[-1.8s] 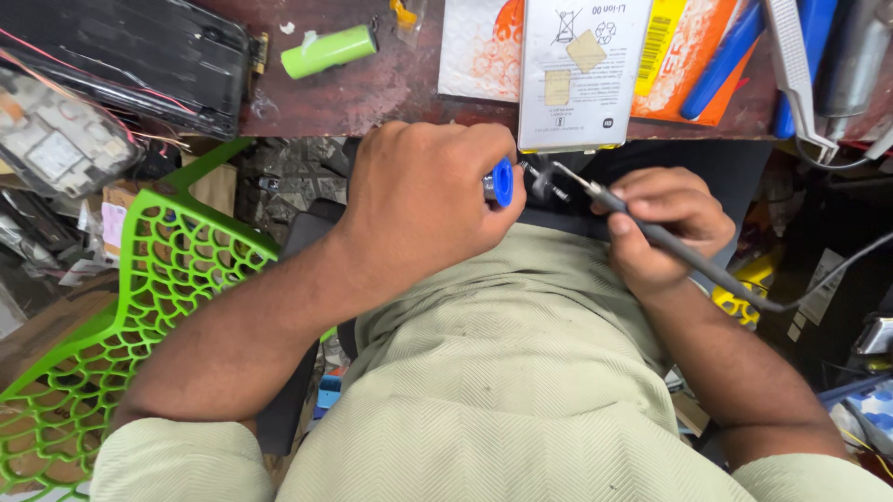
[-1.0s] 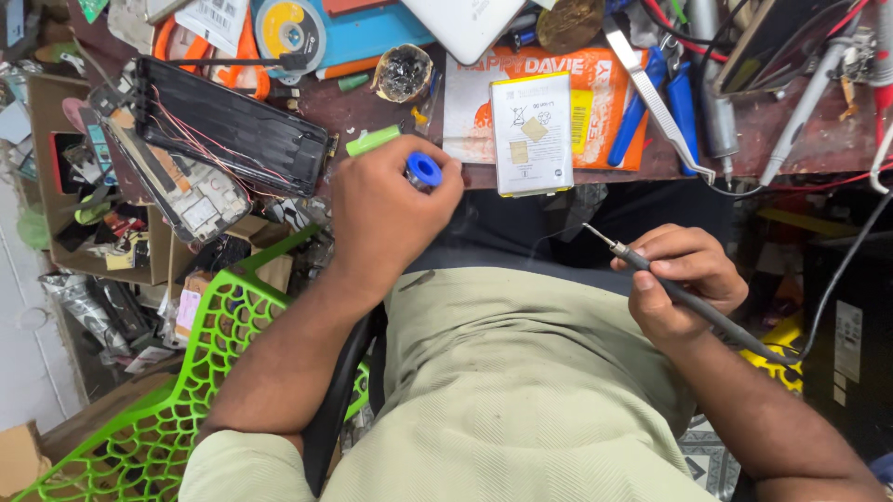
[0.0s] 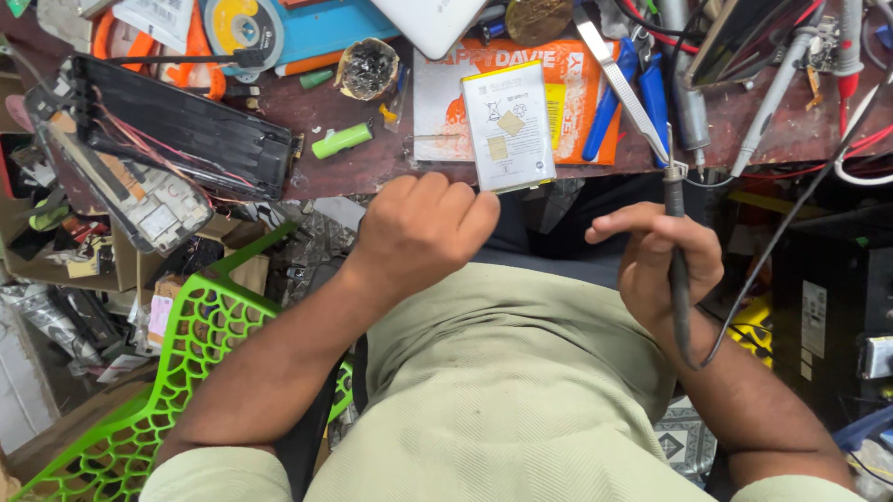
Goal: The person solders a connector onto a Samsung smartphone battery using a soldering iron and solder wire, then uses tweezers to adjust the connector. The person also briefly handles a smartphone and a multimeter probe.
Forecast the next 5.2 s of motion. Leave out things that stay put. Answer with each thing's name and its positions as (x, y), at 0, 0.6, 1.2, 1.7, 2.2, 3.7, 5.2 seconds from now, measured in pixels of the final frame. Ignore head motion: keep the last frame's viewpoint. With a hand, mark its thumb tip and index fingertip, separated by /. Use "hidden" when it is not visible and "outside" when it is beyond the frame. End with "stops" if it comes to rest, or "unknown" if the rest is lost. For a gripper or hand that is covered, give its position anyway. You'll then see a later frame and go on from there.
soldering iron with dark grey handle: (677, 244) (580, 217) (569, 239) (556, 230) (551, 224) (628, 248) outside
white phone battery with yellow edges: (508, 127) (507, 123) (511, 121) (518, 124) (519, 121) (527, 120) outside
left hand: (477, 208)/(475, 203) (472, 196)/(486, 176) (473, 193)/(491, 170) (488, 199)/(500, 176) (488, 199)/(502, 173) (492, 191)/(505, 172) (509, 191)/(493, 172)
right hand: (663, 242)/(665, 218) (534, 186)/(562, 211) (525, 199)/(546, 238) (527, 195)/(536, 237) (532, 189)/(538, 234) (568, 201)/(585, 248) outside

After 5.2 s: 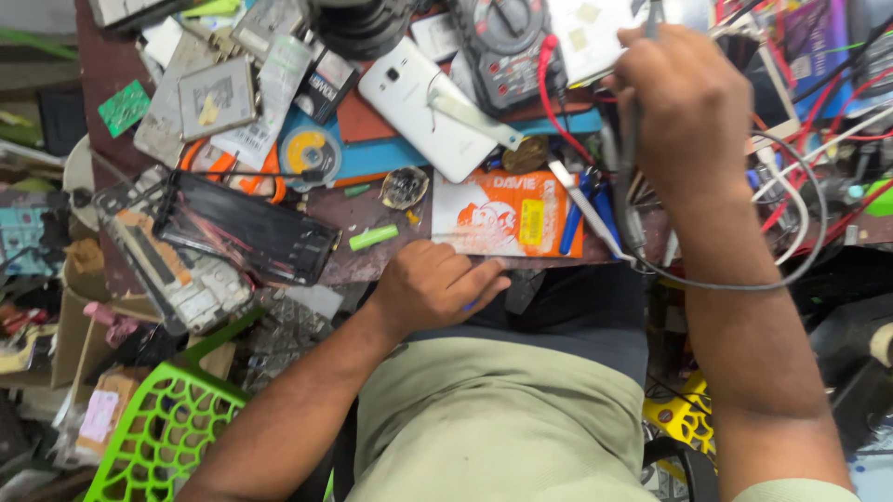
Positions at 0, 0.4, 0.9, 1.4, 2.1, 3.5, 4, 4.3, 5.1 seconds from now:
soldering iron with dark grey handle: (631, 112) (664, 298) (621, 312) (611, 315) (598, 315) (618, 300) (668, 311) (675, 384) (630, 331)
blue spool of solder wire: (470, 303) (437, 264) (420, 255) (309, 145) (324, 110) (292, 120) stops
white phone battery with yellow edges: (592, 35) (601, 50) stops
grey Samsung phone battery: hidden hidden hidden hidden hidden hidden (584, 310) (592, 308) (561, 313)
left hand: (504, 281)/(493, 267) (466, 244)/(444, 239) (436, 231)/(431, 230) (358, 123)/(351, 125) (340, 137)/(311, 99) outside (587, 290)/(568, 281) (533, 312)/(529, 297) (528, 326)/(514, 303)
right hand: (628, 63)/(637, 76) (629, 257)/(660, 267) (570, 291)/(605, 299) (559, 293)/(596, 303) (545, 288)/(585, 307) (573, 272)/(604, 294) (602, 300)/(663, 298) (599, 338)/(648, 378) (562, 323)/(617, 324)

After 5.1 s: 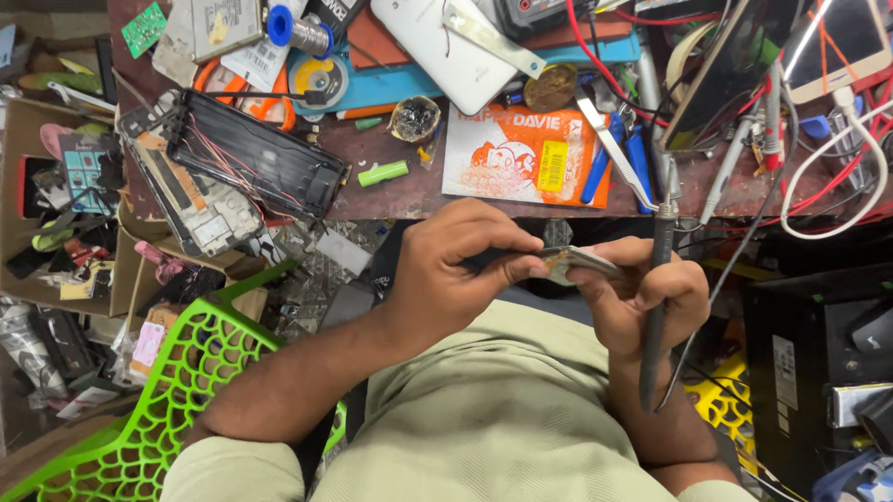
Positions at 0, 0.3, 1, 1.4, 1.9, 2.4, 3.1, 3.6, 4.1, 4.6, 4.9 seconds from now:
soldering iron with dark grey handle: (657, 290) (646, 285) (670, 287) (648, 305) (645, 297) (666, 303) (659, 306) (753, 208) (727, 200) (747, 152) (740, 194)
grey Samsung phone battery: (579, 264) (562, 262) (590, 260) (562, 273) (569, 277) (580, 283) (576, 279) (508, 226) (512, 220) stops
small orange flex connector: (551, 252) (538, 249) (549, 235) (541, 237) (532, 239) (534, 258) (534, 249) (465, 196) (484, 196) stops
left hand: (539, 272)/(527, 246) (527, 250)/(522, 244) (537, 245)/(555, 235) (530, 258)/(527, 247) (523, 269)/(537, 242) (551, 282)/(538, 257) (541, 263)/(542, 260) (496, 221)/(496, 212) (505, 216)/(505, 203) stops
right hand: (581, 277)/(643, 282) (576, 278)/(634, 280) (587, 267)/(654, 283) (561, 280)/(634, 290) (563, 280)/(631, 295) (581, 283)/(644, 295) (572, 280)/(636, 289) (706, 161)/(744, 187) (687, 161)/(720, 185) (717, 104)/(751, 131) (696, 149)/(733, 176)

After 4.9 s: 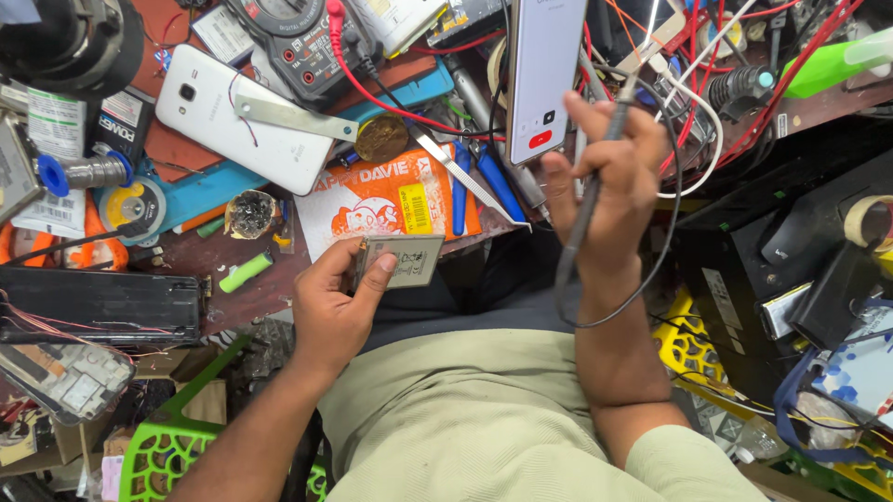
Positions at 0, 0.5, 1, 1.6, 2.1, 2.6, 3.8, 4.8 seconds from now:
soldering iron with dark grey handle: (593, 184) (640, 116) (608, 109) (598, 99) (650, 122) (611, 111) (576, 100) (603, 109)
right hand: (538, 154)/(583, 168) (558, 148)/(642, 99) (558, 144)/(622, 85) (545, 147)/(610, 70) (564, 153)/(648, 111) (545, 151)/(609, 97) (544, 126)/(591, 83) (551, 133)/(611, 82)

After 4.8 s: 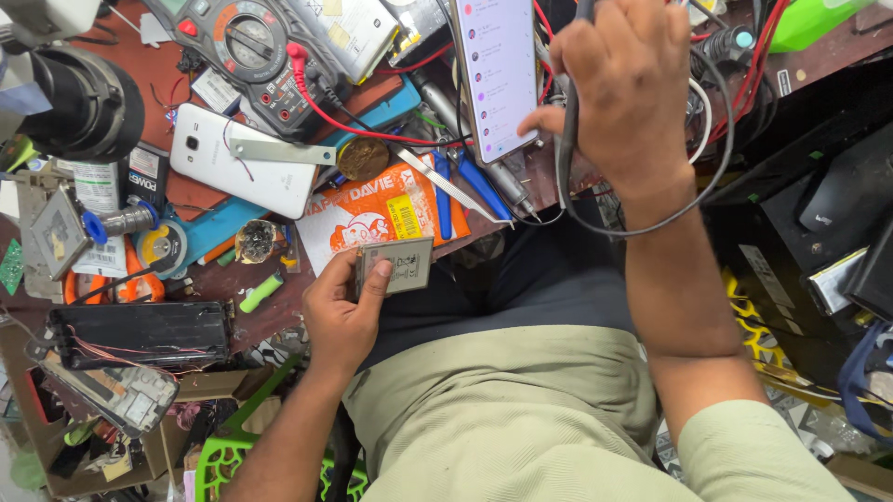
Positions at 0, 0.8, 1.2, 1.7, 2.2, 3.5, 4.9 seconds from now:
soldering iron with dark grey handle: (573, 98) (576, 106) (583, 169) (558, 183) (590, 248) (468, 220) (547, 288)
grey Samsung phone battery: (395, 266) (396, 266) (392, 268) (391, 267) (393, 268) (403, 293) (382, 297)
silver curved tweezers: (449, 187) (449, 187) (449, 187) (449, 187) (449, 187) (423, 176) (532, 245)
small orange flex connector: hidden hidden hidden hidden hidden (433, 260) (402, 268)
left hand: (385, 265)/(380, 258) (387, 264)/(383, 264) (381, 266)/(380, 258) (375, 267)/(375, 252) (384, 264)/(382, 252) (412, 290)/(404, 280) (395, 291)/(379, 280)
right hand: (528, 129)/(574, 70) (499, 99)/(563, 93) (546, 126)/(568, 153) (537, 146)/(552, 169) (532, 218)/(574, 239) (455, 199)/(457, 213) (469, 260)/(552, 268)

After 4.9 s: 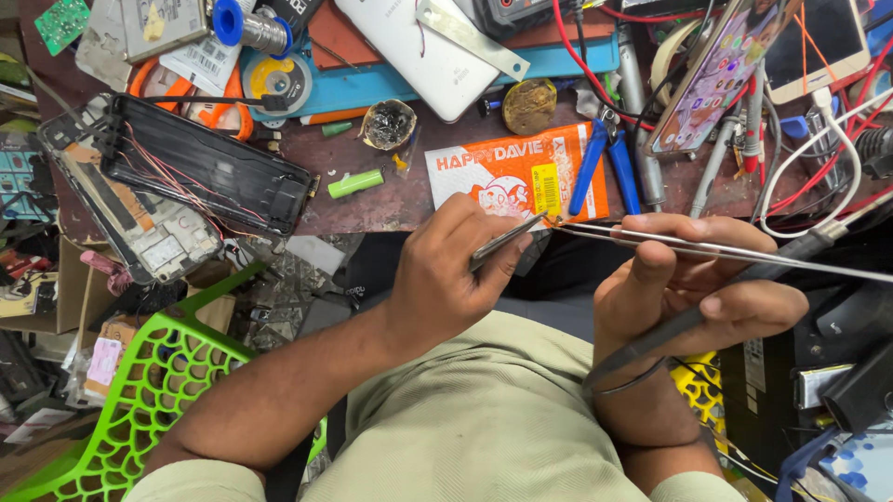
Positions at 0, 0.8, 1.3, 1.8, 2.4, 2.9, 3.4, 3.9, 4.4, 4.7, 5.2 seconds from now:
soldering iron with dark grey handle: (726, 300) (712, 297) (704, 288) (760, 345) (611, 296) (588, 295) (615, 281) (589, 282) (561, 284) (597, 272) (569, 292)
grey Samsung phone battery: (507, 243) (513, 244) (519, 247) (482, 228) (511, 235) (504, 229) (519, 235) (508, 223) (487, 231) (513, 223) (498, 224)
silver curved tweezers: (733, 252) (724, 263) (701, 219) (778, 291) (618, 235) (582, 277) (624, 228) (596, 245) (566, 238) (611, 221) (577, 230)
small orange flex connector: (551, 222) (555, 225) (561, 240) (627, 257) hidden hidden hidden hidden hidden hidden hidden
left hand: (524, 242)/(513, 224) (523, 244)/(513, 227) (498, 256)/(514, 227) (510, 230)/(495, 208) (519, 243)/(485, 200) (504, 233)/(490, 216) (483, 224)/(492, 195) (504, 205)/(499, 190) (452, 185)/(451, 181) (506, 209)/(481, 181) (472, 184)/(472, 177)
right hand: (655, 242)/(722, 282) (646, 258)/(721, 274) (670, 216)/(711, 244) (746, 272)/(769, 289) (539, 260)/(607, 264) (522, 265)/(577, 288) (546, 247)/(613, 256) (522, 251)/(583, 264) (503, 254)/(555, 264) (535, 239)/(596, 251) (513, 244)/(568, 255)

